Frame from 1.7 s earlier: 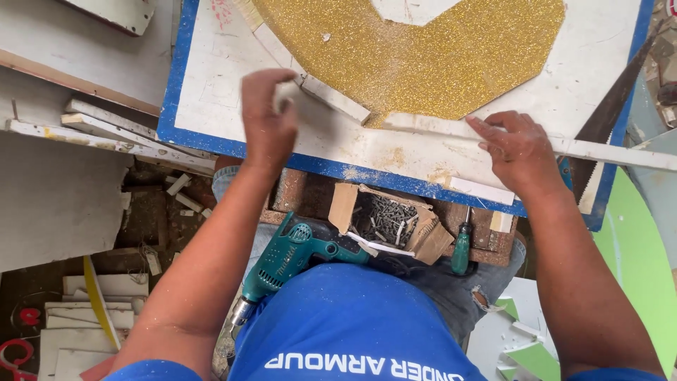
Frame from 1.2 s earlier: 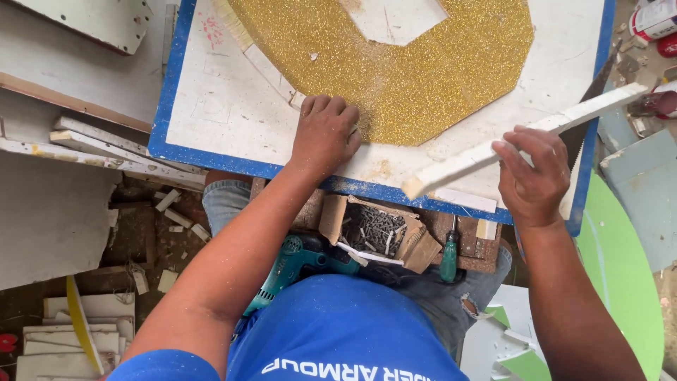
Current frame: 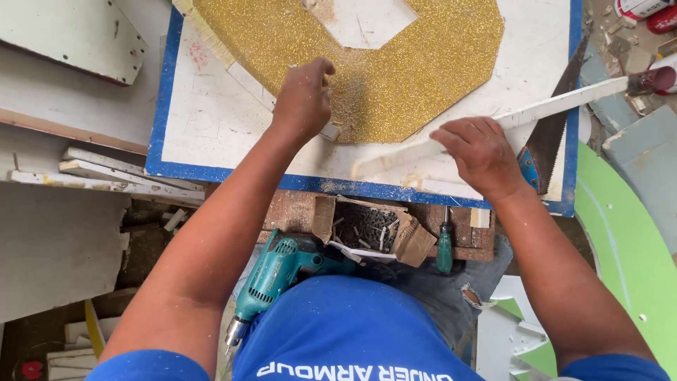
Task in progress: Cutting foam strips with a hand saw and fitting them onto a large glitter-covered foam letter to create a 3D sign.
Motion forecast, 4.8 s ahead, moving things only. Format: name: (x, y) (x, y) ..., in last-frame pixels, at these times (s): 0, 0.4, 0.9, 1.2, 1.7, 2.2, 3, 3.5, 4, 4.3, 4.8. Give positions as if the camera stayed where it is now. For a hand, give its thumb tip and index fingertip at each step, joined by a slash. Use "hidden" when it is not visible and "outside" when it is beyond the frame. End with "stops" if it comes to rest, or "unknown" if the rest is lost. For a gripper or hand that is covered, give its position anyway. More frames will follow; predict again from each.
long white foam strip: (492, 125) (499, 140) (486, 144) (484, 144) (483, 134) (482, 135) (489, 159) (488, 162) (488, 163) (488, 165) (500, 142)
left hand: (326, 94)/(329, 75) (329, 144)/(339, 129) (340, 150)/(340, 128) (340, 148)/(341, 129) (341, 152)/(342, 128) (338, 149)/(341, 127) (339, 147)/(342, 128) (339, 145)/(341, 129) (339, 147)/(342, 127) (339, 147)/(342, 127) (329, 144)/(340, 128)
right hand: (445, 144)/(435, 137) (430, 144)/(420, 130) (424, 146)/(413, 133) (425, 149)/(413, 134) (423, 143)/(412, 129) (423, 142)/(410, 127) (421, 156)/(414, 138) (422, 158)/(414, 138) (421, 158)/(414, 138) (421, 159)/(414, 139) (479, 124)/(482, 89)

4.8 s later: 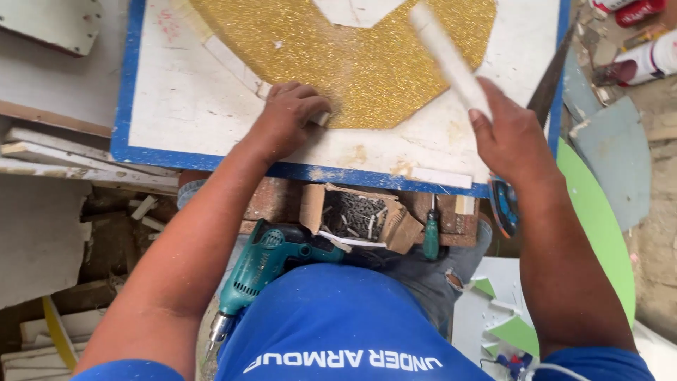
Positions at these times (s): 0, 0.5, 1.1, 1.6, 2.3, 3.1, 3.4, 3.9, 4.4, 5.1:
long white foam strip: (497, 132) (496, 184) (468, 104) (465, 110) stops
short white foam offcut: (442, 178) (442, 178) (442, 178) (438, 178) (370, 124) (361, 122) (363, 121) (366, 119) (430, 162) (449, 187)
left hand: (318, 130)/(330, 113) (299, 119)/(321, 90) (312, 143)/(329, 117) (330, 117)/(319, 115) (347, 100)/(331, 107) (332, 137)/(333, 115) (333, 133)/(332, 113) (337, 137)/(338, 110) (210, 161)/(196, 153) (31, 153)/(23, 176)
right hand: (475, 113)/(479, 77) (498, 124)/(499, 110) (420, 100)/(415, 68) (446, 195)/(443, 174) (382, 130)/(380, 113) (370, 129)/(370, 107) (381, 129)/(392, 100) (385, 123)/(396, 110) (466, 129)/(451, 129) (464, 145)/(460, 151)

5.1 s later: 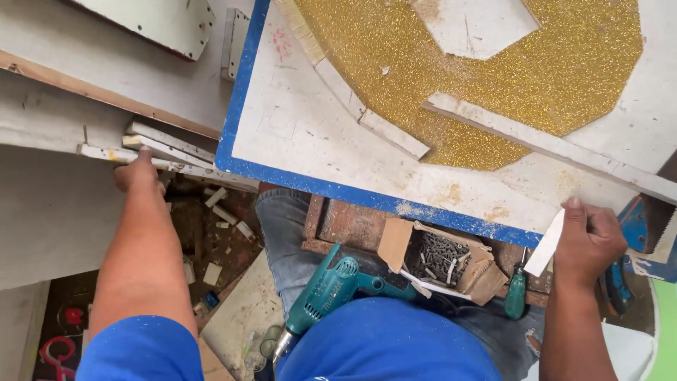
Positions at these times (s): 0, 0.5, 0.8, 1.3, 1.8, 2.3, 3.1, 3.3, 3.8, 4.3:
long white strip with screws: (169, 166) (145, 203) (108, 213) (103, 107) (148, 115) (144, 122) stops
left hand: (144, 148)/(134, 167) (104, 207)/(88, 207) (26, 220)/(39, 215) (57, 95)/(57, 94) (124, 113)/(114, 120) (158, 140)/(120, 128) (158, 143)/(125, 128) (171, 143)/(156, 131) (168, 144)/(136, 135) (168, 142)/(134, 134)

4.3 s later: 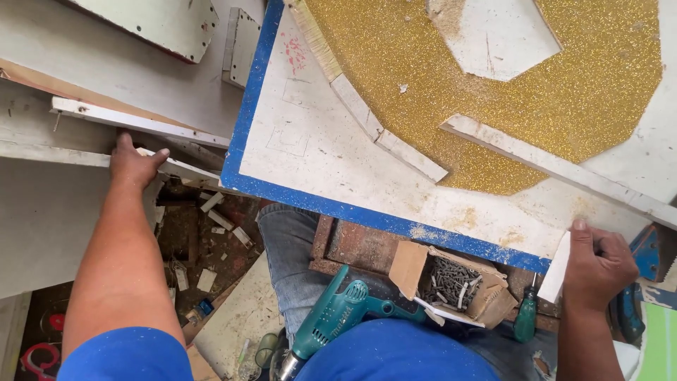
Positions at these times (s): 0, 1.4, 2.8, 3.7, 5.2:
long white foam strip: (573, 174) (573, 174) (628, 214) (632, 233) (594, 304)
short white foam offcut: (555, 267) (577, 301) outside stops
left hand: (167, 150)/(130, 140) (143, 164)/(129, 153) (400, 200)/(412, 164) (437, 192)/(446, 178) (436, 193)/(452, 168)
right hand: (581, 219)/(578, 236) (585, 220)/(583, 232) (589, 213)/(599, 193) (592, 231)/(595, 211) (557, 291)/(562, 262)

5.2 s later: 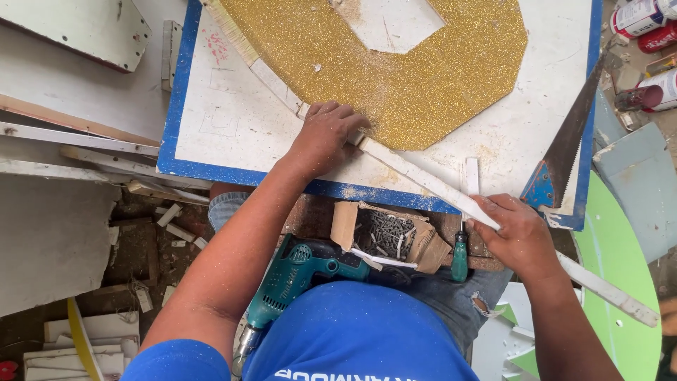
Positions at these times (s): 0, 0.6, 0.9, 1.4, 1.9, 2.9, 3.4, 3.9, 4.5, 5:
long white foam strip: (502, 228) (473, 181) (471, 179) (476, 180) (475, 202) (445, 199) (439, 199) (434, 198) stops
short white foam offcut: (471, 186) (471, 186) (471, 186) (471, 186) (471, 186) (471, 186) (471, 186) (481, 164) (479, 138) (479, 138)
left hand: (360, 154)/(368, 128) (350, 125)/(354, 104) (362, 116)/(353, 109) (357, 116)/(356, 111) (338, 125)/(339, 121) (307, 135)/(309, 125) (303, 133)/(307, 120) (306, 135)/(309, 126) (303, 136)/(308, 126) (303, 139)/(297, 105)
right hand: (471, 222)/(471, 196) (449, 180)/(446, 156) (447, 179)/(448, 154) (447, 179)/(449, 153) (444, 196)/(442, 173) (416, 193)/(409, 171) (410, 194)/(403, 173) (474, 183)/(492, 154) (455, 232)/(457, 206) (457, 228)/(460, 206)

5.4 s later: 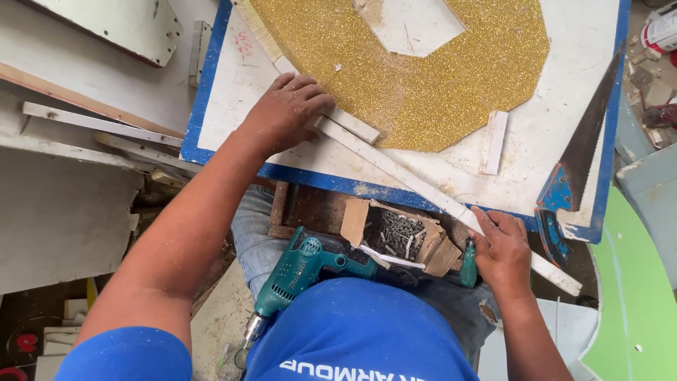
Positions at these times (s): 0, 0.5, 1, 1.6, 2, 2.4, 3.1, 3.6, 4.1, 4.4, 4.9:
long white foam strip: (446, 203) (446, 200) (449, 196) (449, 197) (449, 199) (452, 196) (452, 193) stops
left hand: (318, 140)/(332, 106) (326, 141)/(333, 103) (327, 140)/(332, 106) (323, 129)/(344, 119) (322, 120)/(339, 105) (324, 116)/(334, 103) (326, 127)/(335, 102) (325, 127)/(337, 99) (337, 125)/(338, 123) (343, 118)/(339, 118) (345, 110)/(331, 121)
right hand: (472, 232)/(475, 212) (470, 229)/(474, 206) (473, 223)/(477, 201) (473, 223)/(476, 201) (471, 223)/(475, 200) (445, 201)/(454, 177) (367, 158)/(361, 117) (364, 153)/(359, 130) (365, 150)/(360, 124) (365, 151)/(360, 125) (369, 154)/(357, 128)

